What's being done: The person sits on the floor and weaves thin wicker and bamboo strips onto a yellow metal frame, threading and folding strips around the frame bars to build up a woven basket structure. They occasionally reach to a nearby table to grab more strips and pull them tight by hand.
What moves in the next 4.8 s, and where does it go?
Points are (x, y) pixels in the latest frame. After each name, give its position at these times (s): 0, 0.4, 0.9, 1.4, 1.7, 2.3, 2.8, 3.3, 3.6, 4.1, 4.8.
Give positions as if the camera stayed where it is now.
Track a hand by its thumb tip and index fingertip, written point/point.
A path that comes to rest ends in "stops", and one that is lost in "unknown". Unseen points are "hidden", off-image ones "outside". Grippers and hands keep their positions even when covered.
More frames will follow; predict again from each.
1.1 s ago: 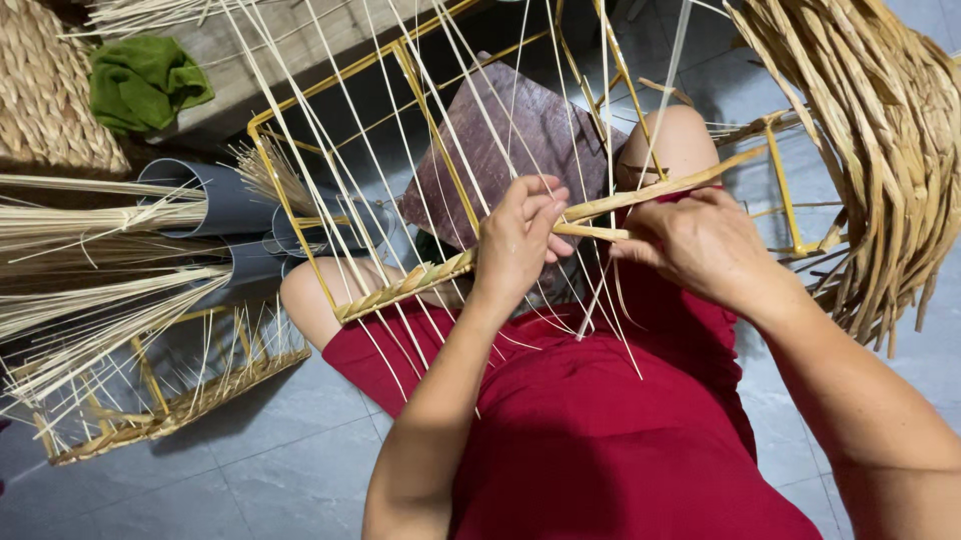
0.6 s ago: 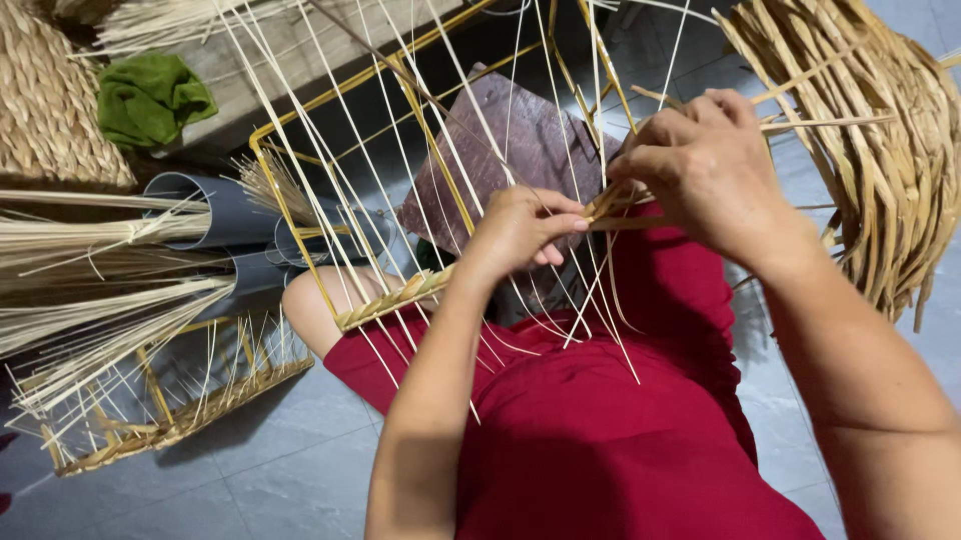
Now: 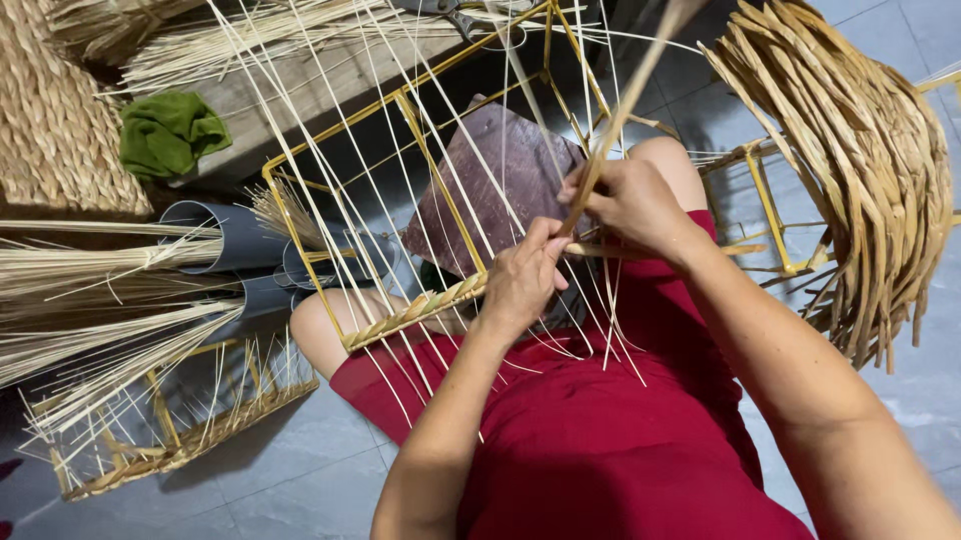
long tan wicker strand: (631, 252) (622, 264) (617, 251) (617, 254) (633, 253) (626, 250) (676, 306) (654, 310) (658, 318) (675, 329) (691, 323)
tan wicker strand: hidden hidden hidden hidden hidden hidden (727, 153) (671, 161) (612, 117) (626, 219) (665, 213)
tapered tan wicker strand: hidden hidden hidden hidden hidden hidden (628, 236) (619, 251) (634, 245) (655, 250) (665, 256)
thin white bamboo strip: hidden hidden hidden hidden hidden hidden (478, 111) (554, 103) (753, 131) (525, 99) (525, 99)
left hand: (564, 238)/(563, 237) (554, 222)/(557, 231) (571, 233)/(580, 220) (572, 217)/(586, 223) (564, 220)/(579, 226) (574, 226)/(559, 208) (590, 231)/(589, 226) (575, 230)/(575, 228) (572, 218)/(572, 218) (591, 224)/(598, 213) (525, 231)/(517, 202)
right hand: (568, 196)/(573, 190) (657, 172)/(639, 177) (585, 197)/(589, 172) (629, 240)/(625, 213) (649, 237)/(639, 221) (663, 237)/(665, 219) (639, 201)/(630, 191) (593, 199)/(596, 193) (623, 187)/(616, 192) (634, 219)/(643, 196) (729, 174)/(730, 165)

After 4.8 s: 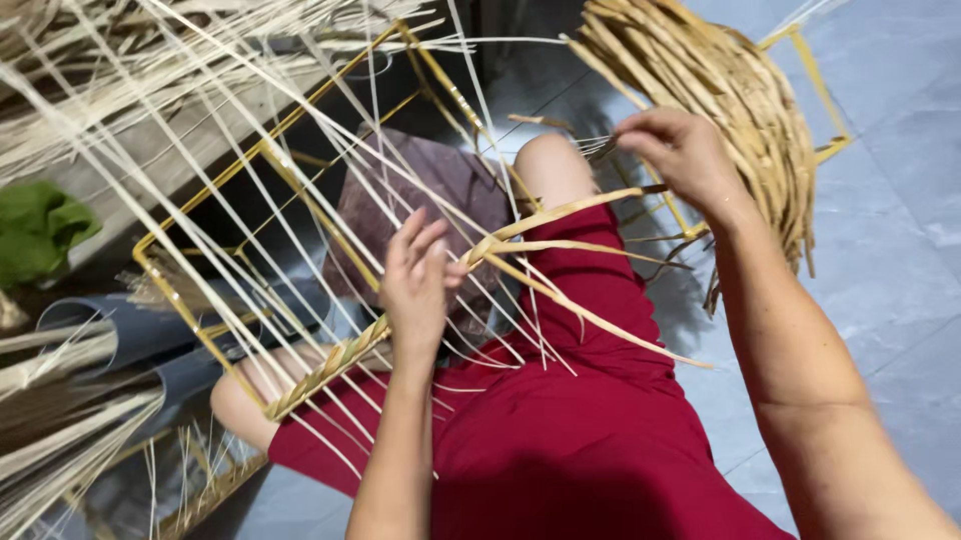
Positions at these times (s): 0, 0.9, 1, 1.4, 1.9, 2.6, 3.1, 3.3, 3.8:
tan wicker strand: (578, 206) (578, 206) (578, 206) (578, 206) (578, 206) (580, 195) (579, 195) (596, 180) (591, 181)
tapered tan wicker strand: (586, 246) (586, 246) (586, 246) (586, 246) (586, 246) (586, 246) (586, 246) (586, 246) (535, 251)
loose tan wicker strip: hidden (630, 145) (634, 198) (577, 324) (595, 191) (631, 198) stops
thin white bamboo strip: (330, 127) (330, 127) (330, 127) (330, 127) (330, 127) (330, 127) (326, 408) (387, 149) (418, 138)
left hand: (440, 245)/(428, 217) (442, 306)/(433, 277) (464, 313)/(445, 275) (530, 336)/(532, 315) (489, 266)/(487, 250) (495, 244)/(488, 241) (498, 253)/(492, 248) (496, 231)/(488, 231) (492, 222)/(480, 214)
right hand: (623, 149)/(623, 140) (708, 194)/(702, 188) (702, 217)/(694, 211) (650, 307)/(631, 294) (657, 188)/(650, 166) (521, 222)/(522, 209) (508, 236)/(511, 218) (505, 241)/(511, 213) (552, 271)/(549, 236)

